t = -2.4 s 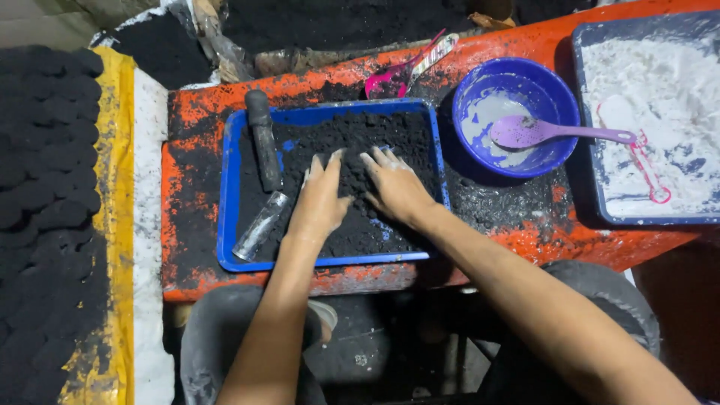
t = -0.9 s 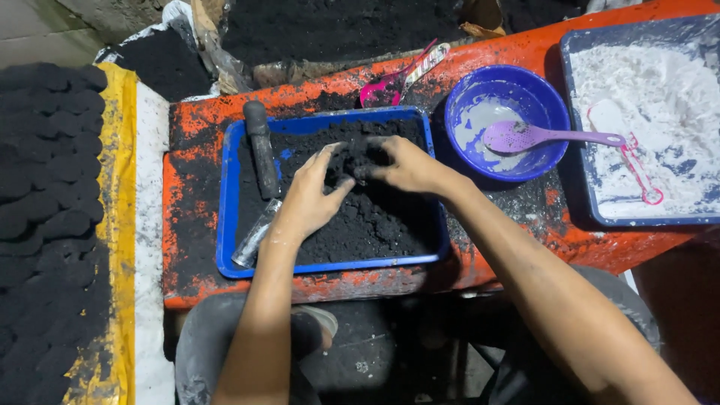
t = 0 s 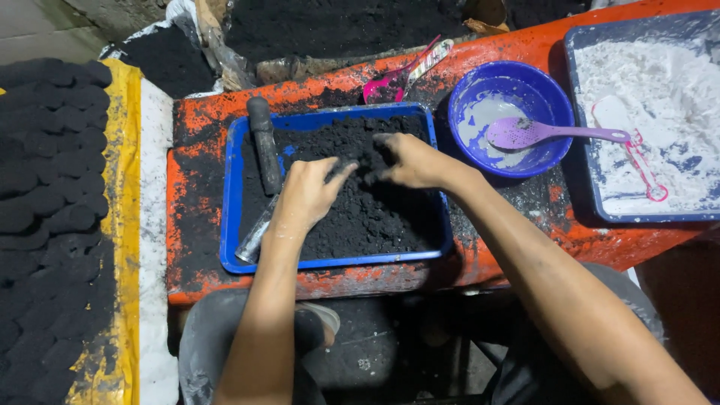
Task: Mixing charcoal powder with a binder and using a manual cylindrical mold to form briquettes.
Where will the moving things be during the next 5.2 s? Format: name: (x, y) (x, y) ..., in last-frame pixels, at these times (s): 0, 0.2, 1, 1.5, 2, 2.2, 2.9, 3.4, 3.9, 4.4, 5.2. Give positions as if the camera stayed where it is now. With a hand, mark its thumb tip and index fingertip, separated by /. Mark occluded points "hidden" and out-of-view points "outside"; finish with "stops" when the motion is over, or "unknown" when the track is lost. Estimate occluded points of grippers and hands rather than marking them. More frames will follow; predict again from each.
left hand: (350, 169)/(341, 163) (345, 181)/(337, 167) (325, 173)/(317, 162) (364, 172)/(325, 163) (337, 146)/(331, 152) (341, 153)/(327, 159) (346, 194)/(316, 169) (321, 174)/(313, 180) (374, 227)/(375, 179) (334, 166)/(325, 189) (332, 174)/(323, 172)
right hand: (369, 162)/(379, 165) (379, 161)/(388, 162) (382, 166)/(388, 156) (353, 231)/(347, 161) (368, 189)/(368, 168) (372, 182)/(376, 167) (400, 202)/(401, 159) (395, 178)/(399, 156) (391, 168)/(388, 137) (380, 239)/(394, 218) (396, 172)/(392, 155)

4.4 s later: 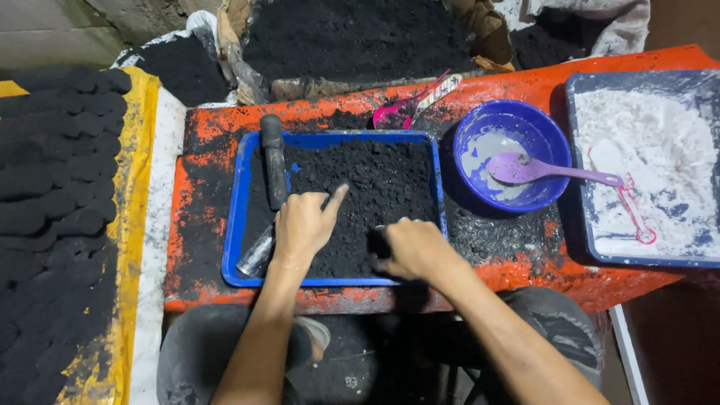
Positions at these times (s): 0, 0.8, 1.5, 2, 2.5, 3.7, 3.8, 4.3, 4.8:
left hand: (341, 190)/(330, 210) (338, 198)/(330, 194) (350, 220)/(335, 182) (343, 197)/(333, 192) (345, 196)/(335, 209) (383, 198)/(342, 173) (368, 192)/(342, 173) (333, 176)/(328, 177) (334, 180)/(332, 198)
right hand: (380, 263)/(394, 244) (399, 200)/(397, 182) (379, 229)/(360, 178) (386, 190)/(389, 182) (392, 191)/(397, 199) (364, 232)/(360, 179) (361, 211)/(363, 180) (398, 199)/(386, 176) (387, 202)/(400, 204)

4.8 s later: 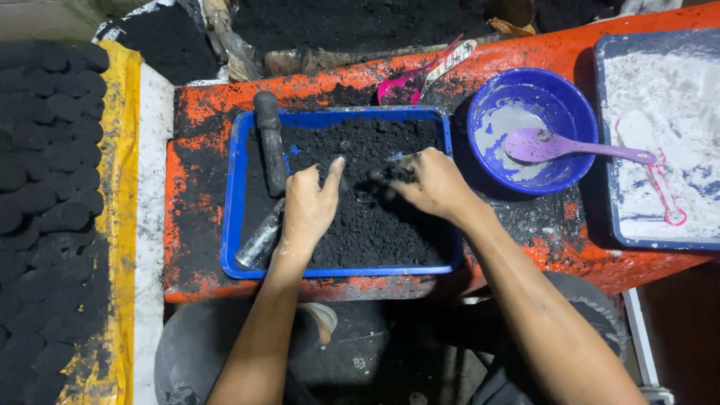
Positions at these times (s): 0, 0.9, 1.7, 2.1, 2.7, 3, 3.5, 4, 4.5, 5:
left hand: (336, 162)/(335, 182) (335, 189)/(329, 181) (349, 167)/(327, 161) (340, 166)/(332, 153) (354, 178)/(345, 175) (343, 180)/(339, 179) (345, 202)/(331, 176) (345, 206)/(334, 178) (358, 222)/(341, 161) (386, 198)/(342, 159)
right hand: (395, 185)/(409, 187) (393, 172)/(400, 169) (360, 202)/(358, 154) (375, 175)/(377, 128) (391, 174)/(388, 160) (402, 171)/(402, 162) (379, 226)/(362, 163) (393, 227)/(386, 168) (370, 199)/(362, 166) (412, 228)/(389, 160)

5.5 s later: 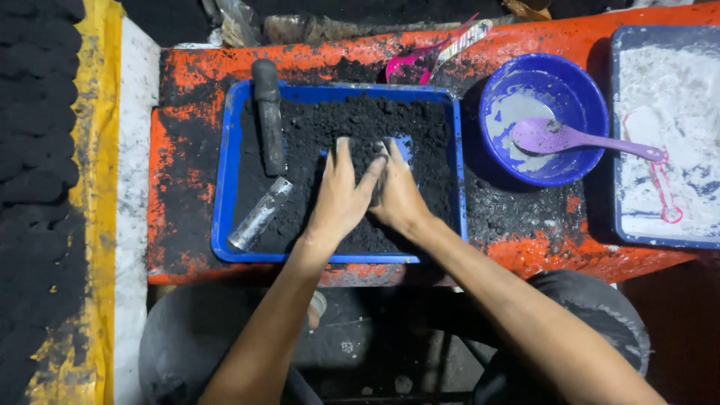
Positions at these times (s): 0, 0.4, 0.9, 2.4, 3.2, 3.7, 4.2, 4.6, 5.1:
left hand: (379, 164)/(345, 141) (362, 156)/(338, 151) (345, 151)/(330, 143) (357, 156)/(357, 153) (359, 172)/(355, 170) (352, 163)/(341, 153) (377, 186)/(342, 151) (379, 164)/(356, 141) (321, 129)/(323, 142)
right hand: (363, 196)/(373, 141) (363, 193)/(357, 137) (375, 209)/(367, 156) (389, 166)/(396, 162) (395, 167)/(401, 163) (400, 169)/(405, 161) (425, 238)/(396, 160) (373, 221)/(372, 154) (388, 168)/(389, 155)

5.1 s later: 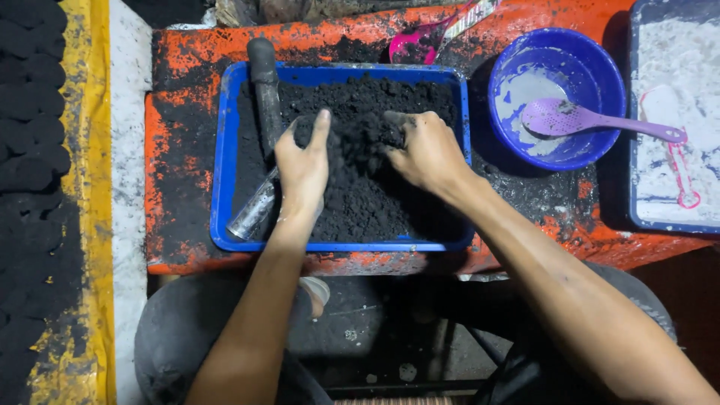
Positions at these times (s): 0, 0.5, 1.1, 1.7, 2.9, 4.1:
black charcoal mixture: (360, 158) (370, 157) (376, 154) (387, 180) (395, 352) (395, 352)
left hand: (324, 109)/(326, 123) (346, 125)/(345, 135) (349, 127)/(345, 137) (402, 103)/(386, 85) (472, 150)/(461, 89) outside
right hand: (394, 150)/(395, 137) (402, 141)/(399, 122) (401, 132)/(401, 127) (361, 109)/(378, 76) (480, 57)/(411, 97) (477, 177)/(490, 109)

